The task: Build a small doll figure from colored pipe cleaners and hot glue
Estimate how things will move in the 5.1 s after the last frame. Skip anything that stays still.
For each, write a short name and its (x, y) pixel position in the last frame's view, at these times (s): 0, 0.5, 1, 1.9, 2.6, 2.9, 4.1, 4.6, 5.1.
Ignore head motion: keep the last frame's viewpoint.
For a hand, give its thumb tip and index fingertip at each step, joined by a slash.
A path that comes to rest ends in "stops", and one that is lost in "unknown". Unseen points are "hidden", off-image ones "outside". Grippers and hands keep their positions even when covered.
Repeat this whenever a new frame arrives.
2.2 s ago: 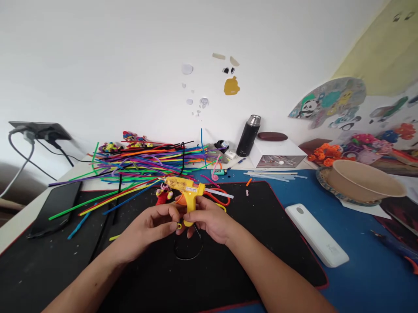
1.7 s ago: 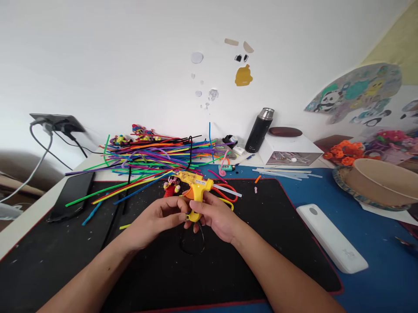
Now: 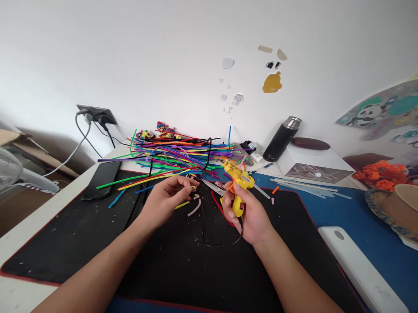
yellow hot glue gun: (240, 179) (223, 187) stops
left hand: (195, 185)/(191, 191) (188, 185)/(187, 188) stops
right hand: (234, 183)/(227, 187) (216, 193)/(213, 202) (215, 194)/(220, 212) (212, 195)/(217, 210) stops

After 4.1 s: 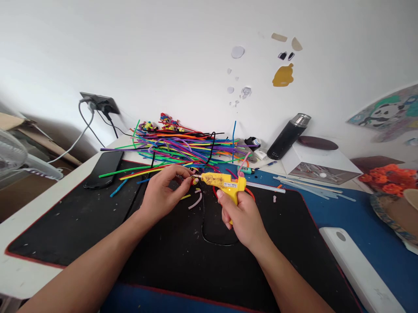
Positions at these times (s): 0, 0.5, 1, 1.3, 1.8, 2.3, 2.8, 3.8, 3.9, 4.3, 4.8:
yellow hot glue gun: (227, 184) (228, 184) (226, 184) (236, 179) (266, 195) (266, 203) (261, 207) (266, 207) stops
small yellow and black pipe cleaner loop: (195, 178) (194, 178) (193, 178) (194, 179) (193, 180) (193, 180) (195, 186) (200, 193) (200, 193) (202, 196) (202, 196)
left hand: (190, 178)/(190, 181) (190, 178)/(190, 181) (190, 177)/(189, 179) (192, 178)/(190, 181) (193, 180)/(190, 182) (196, 180)/(192, 184) (198, 184)/(193, 188) (201, 192)/(199, 196) (202, 193)/(200, 197) stops
right hand: (216, 188)/(222, 204) (215, 188)/(223, 204) (214, 189)/(220, 202) (224, 181)/(221, 195) (268, 188)/(254, 197) (270, 198)/(255, 207) (247, 215)/(251, 229) (199, 199)/(198, 190) (199, 198)/(199, 190) (199, 199)/(199, 194) (201, 201)/(201, 197)

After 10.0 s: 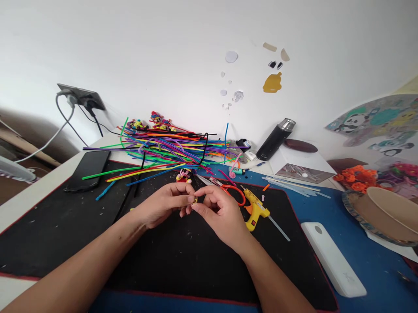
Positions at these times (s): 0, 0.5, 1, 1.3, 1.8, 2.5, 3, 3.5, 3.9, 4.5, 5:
right hand: (193, 205)/(194, 198) (195, 201)/(199, 202) (198, 198)/(198, 200) (198, 197)/(199, 200) (199, 197)/(200, 200) (201, 199)/(201, 205) (201, 198)/(205, 206) (200, 196)/(205, 205) (201, 196)/(203, 203) (200, 197)/(203, 203) (200, 193)/(203, 200)

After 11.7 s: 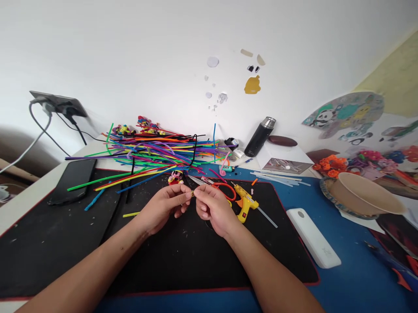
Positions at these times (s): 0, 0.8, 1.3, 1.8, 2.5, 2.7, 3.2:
left hand: (195, 193)/(190, 198) (193, 191)/(189, 196) (191, 189)/(189, 194) (190, 193)/(193, 190) stops

